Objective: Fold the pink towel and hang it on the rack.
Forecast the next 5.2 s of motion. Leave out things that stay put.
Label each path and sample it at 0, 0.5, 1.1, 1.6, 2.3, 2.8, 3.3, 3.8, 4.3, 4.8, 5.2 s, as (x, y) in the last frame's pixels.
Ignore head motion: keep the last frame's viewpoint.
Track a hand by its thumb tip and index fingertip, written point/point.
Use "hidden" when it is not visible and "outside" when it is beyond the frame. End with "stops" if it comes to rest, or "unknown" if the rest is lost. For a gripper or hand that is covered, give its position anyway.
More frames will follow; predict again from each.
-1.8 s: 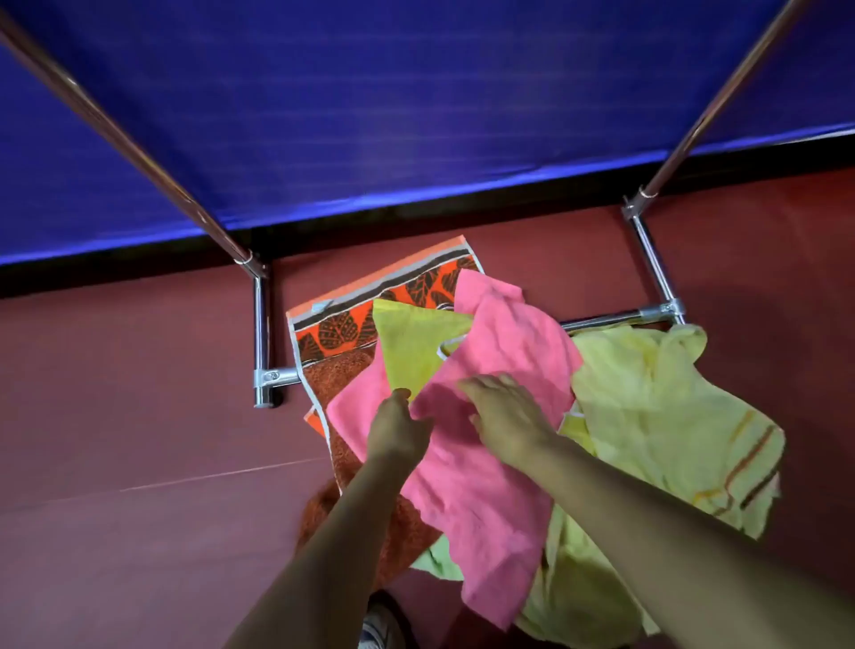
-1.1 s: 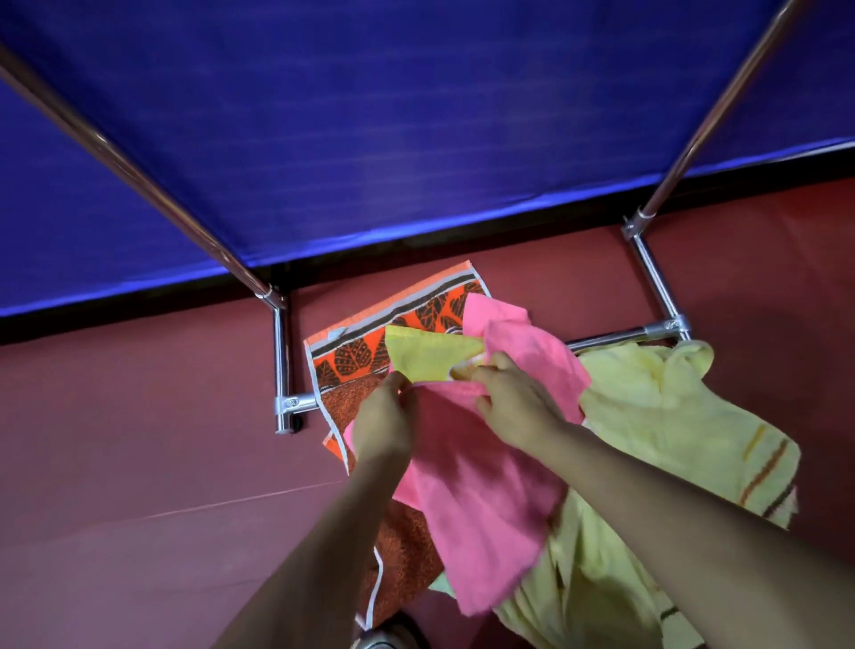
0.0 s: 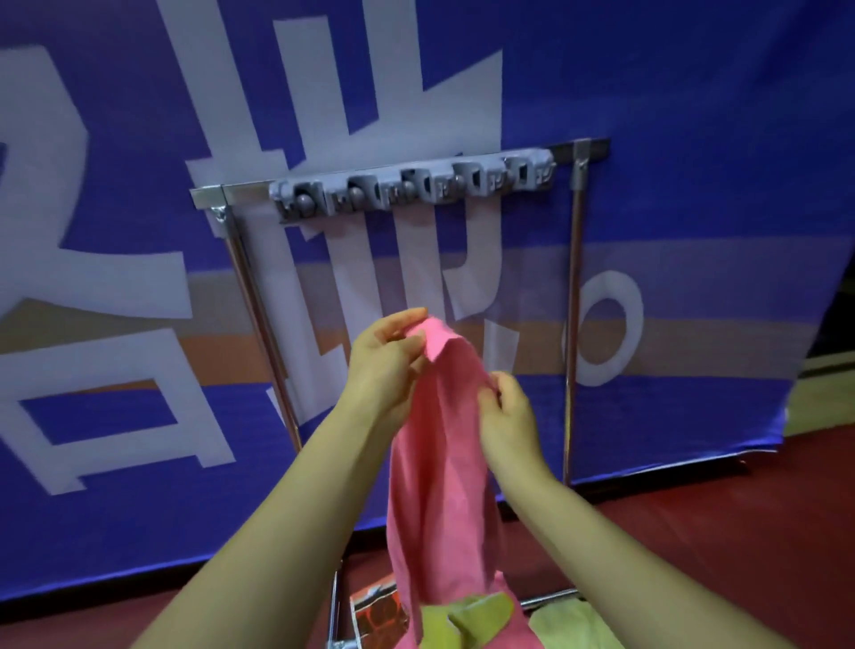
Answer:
pink towel: (444, 488) (468, 518) (447, 492) (340, 437) (365, 424) (396, 482) (448, 477) (453, 503) (465, 486) (468, 435) (435, 436)
left hand: (423, 341)/(428, 313) (374, 380)/(381, 375) (324, 289)/(340, 312) (356, 251)/(352, 291) (262, 188)/(265, 241) (283, 334)/(284, 359) (399, 344)/(403, 358) (428, 353)/(443, 347) (430, 327)/(447, 356) (390, 353)/(387, 362) (373, 291)/(370, 299)
right hand: (480, 383)/(470, 389) (466, 348)/(467, 366) (525, 417)/(534, 426) (402, 444)/(411, 395) (457, 449)/(477, 465) (486, 350)/(508, 358) (425, 338)/(424, 346) (429, 335)/(421, 341) (449, 321)/(435, 323) (483, 255)/(462, 258) (519, 273)/(503, 271)

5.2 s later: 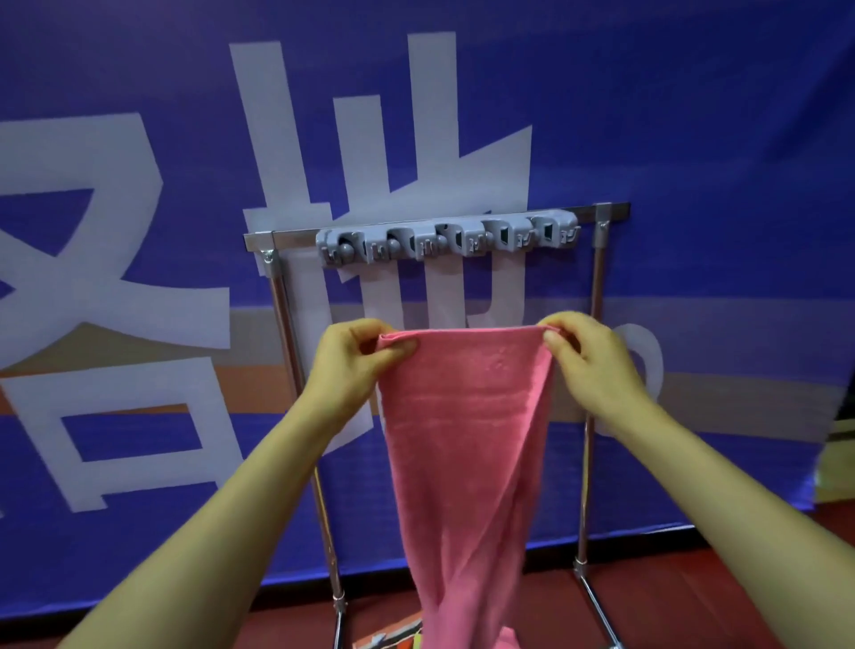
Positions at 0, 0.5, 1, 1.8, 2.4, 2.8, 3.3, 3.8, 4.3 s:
pink towel: (465, 482) (461, 482) (465, 491) (466, 487) (487, 492) (481, 469) (474, 459) (487, 424) (441, 410)
left hand: (413, 341)/(410, 349) (398, 322)/(389, 336) (400, 342)/(392, 359) (454, 311)/(476, 336) (454, 313)/(468, 325) (448, 315)/(424, 308) (445, 303)/(437, 305) (466, 442)/(477, 448) (446, 341)/(458, 364)
right hand: (547, 331)/(533, 328) (536, 326)/(519, 326) (515, 331)/(519, 340) (469, 306)/(472, 317) (443, 331)/(456, 318) (468, 309)/(468, 307) (486, 273)/(484, 278) (561, 204)/(554, 212) (599, 429)/(592, 429)

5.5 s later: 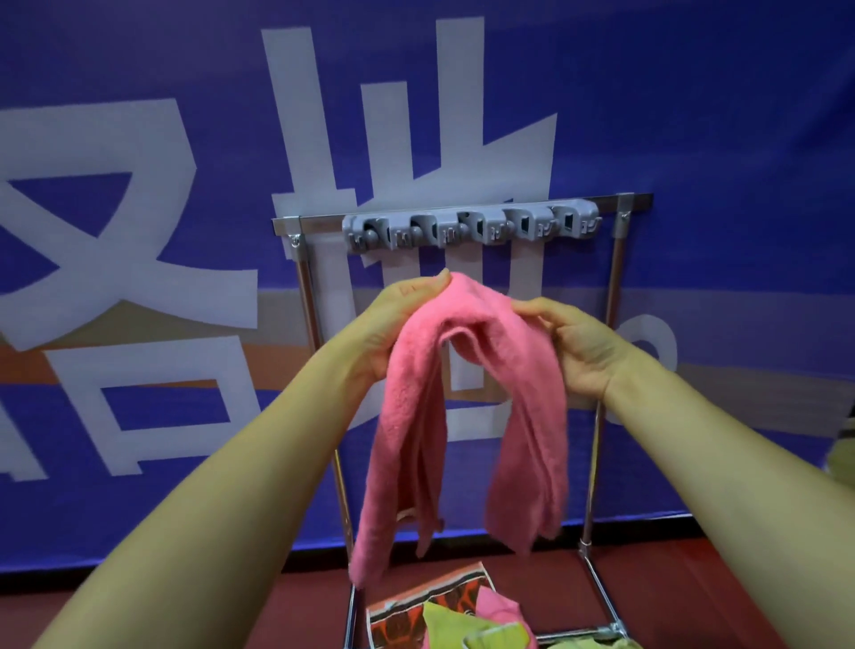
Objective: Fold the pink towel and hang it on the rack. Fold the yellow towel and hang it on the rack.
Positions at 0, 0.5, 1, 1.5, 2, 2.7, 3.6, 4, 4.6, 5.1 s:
pink towel: (461, 335) (385, 319) (266, 164) (295, 225) (313, 250) (364, 292) stops
yellow towel with white edging: (441, 605) (441, 605) (441, 605) (441, 605) (441, 605) (441, 605) (454, 636) (449, 633) (444, 546) (464, 446)
left hand: (452, 282)/(463, 307) (428, 277)/(442, 302) (338, 226)/(351, 233) (346, 224)/(358, 240) (355, 258)/(361, 274) (374, 484)/(364, 491) outside (437, 646)/outside (425, 516)/(442, 522) (454, 354)/(472, 375)
right hand: (505, 305)/(476, 317) (435, 265)/(418, 283) (364, 218)/(351, 230) (361, 236)/(356, 254) (350, 253)/(353, 275) (416, 438)/(416, 459) outside outside (443, 610)/(428, 599) (480, 459)/(500, 422)

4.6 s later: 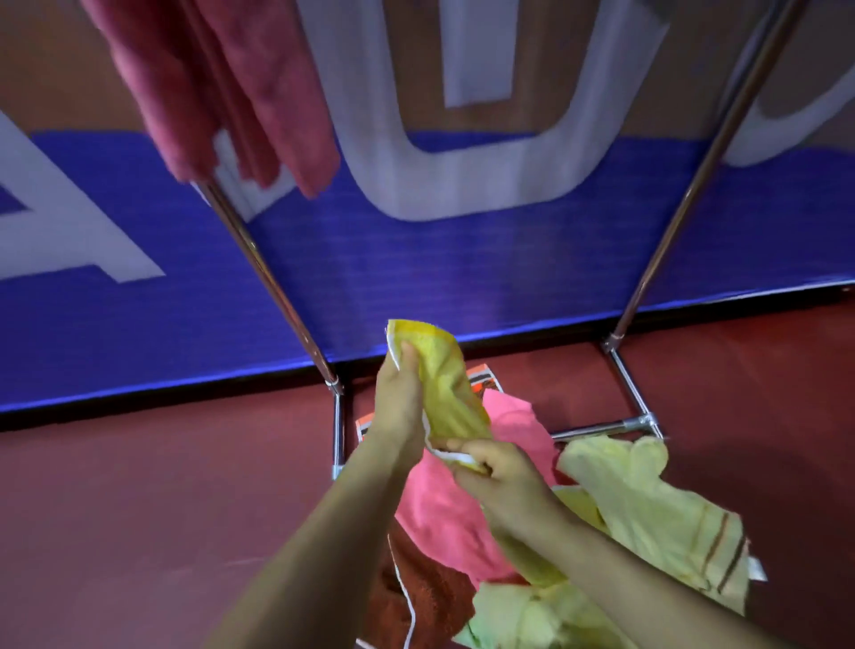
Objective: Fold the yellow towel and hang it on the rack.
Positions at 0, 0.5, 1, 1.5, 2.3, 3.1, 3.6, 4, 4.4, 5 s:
right hand: (451, 472)/(426, 453) (554, 216)/(622, 94) unknown

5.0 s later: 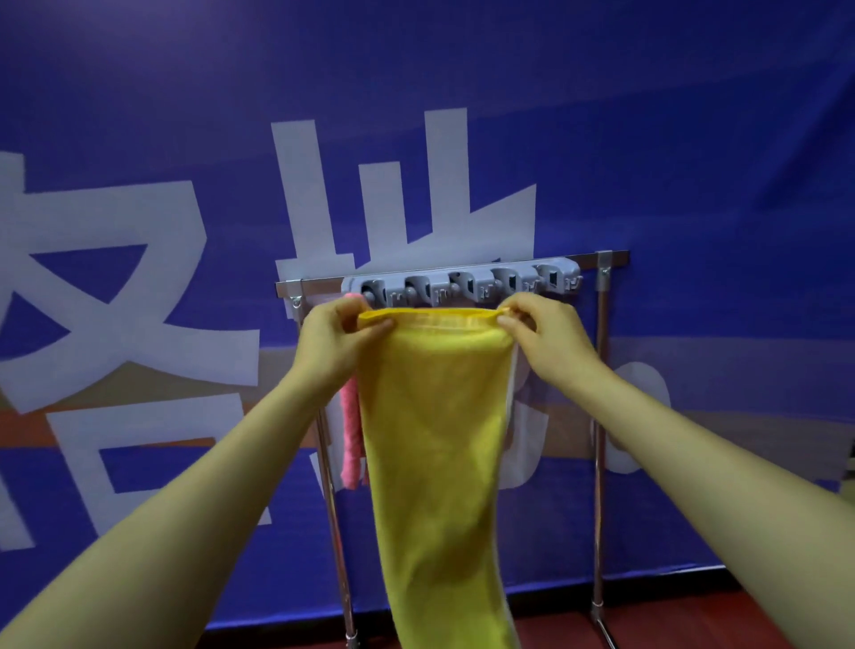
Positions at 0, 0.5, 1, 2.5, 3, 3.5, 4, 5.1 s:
yellow towel with white edging: (437, 475) (447, 484) (455, 491) (484, 497) (463, 482) (449, 493) (477, 511) (473, 484)
left hand: (393, 317)/(380, 331) (385, 335)/(374, 354) (391, 339)/(395, 354) (431, 322)/(437, 338) (397, 335)/(410, 317) (395, 350)/(437, 348) (453, 337)/(466, 367) (467, 337)/(442, 333)
right hand: (497, 311)/(494, 314) (498, 323)/(497, 327) (489, 320)/(491, 328) (448, 307)/(459, 330) (512, 313)/(501, 310) (492, 343)/(490, 344) (455, 342)/(461, 352) (481, 312)/(470, 311)

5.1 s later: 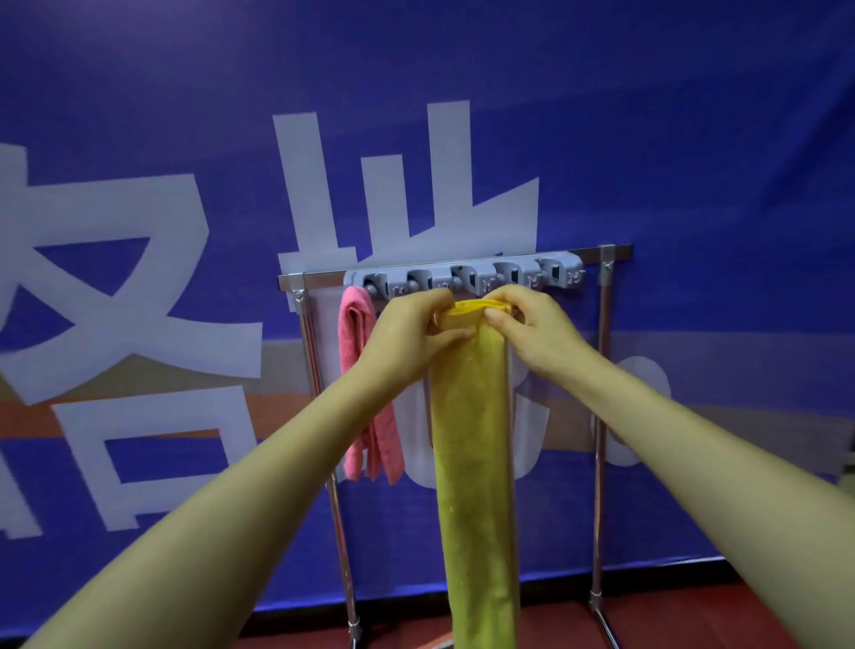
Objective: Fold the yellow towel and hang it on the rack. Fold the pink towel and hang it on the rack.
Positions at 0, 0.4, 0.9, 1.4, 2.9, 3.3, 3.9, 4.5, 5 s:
yellow towel with white edging: (474, 475) (446, 460) (486, 421) (440, 424) (407, 366) (407, 377) (422, 402) (398, 446) hidden
left hand: (469, 330)/(445, 326) (458, 303)/(425, 294) (477, 459)/(477, 466) (471, 332)/(478, 354) unknown
right hand: (483, 306)/(473, 304) (467, 306)/(467, 302) (543, 227)/(545, 223) (592, 464)/(594, 473) (398, 263)/(386, 272) (399, 291)/(395, 303) (430, 366)/(422, 380) (477, 618)/(488, 631) outside

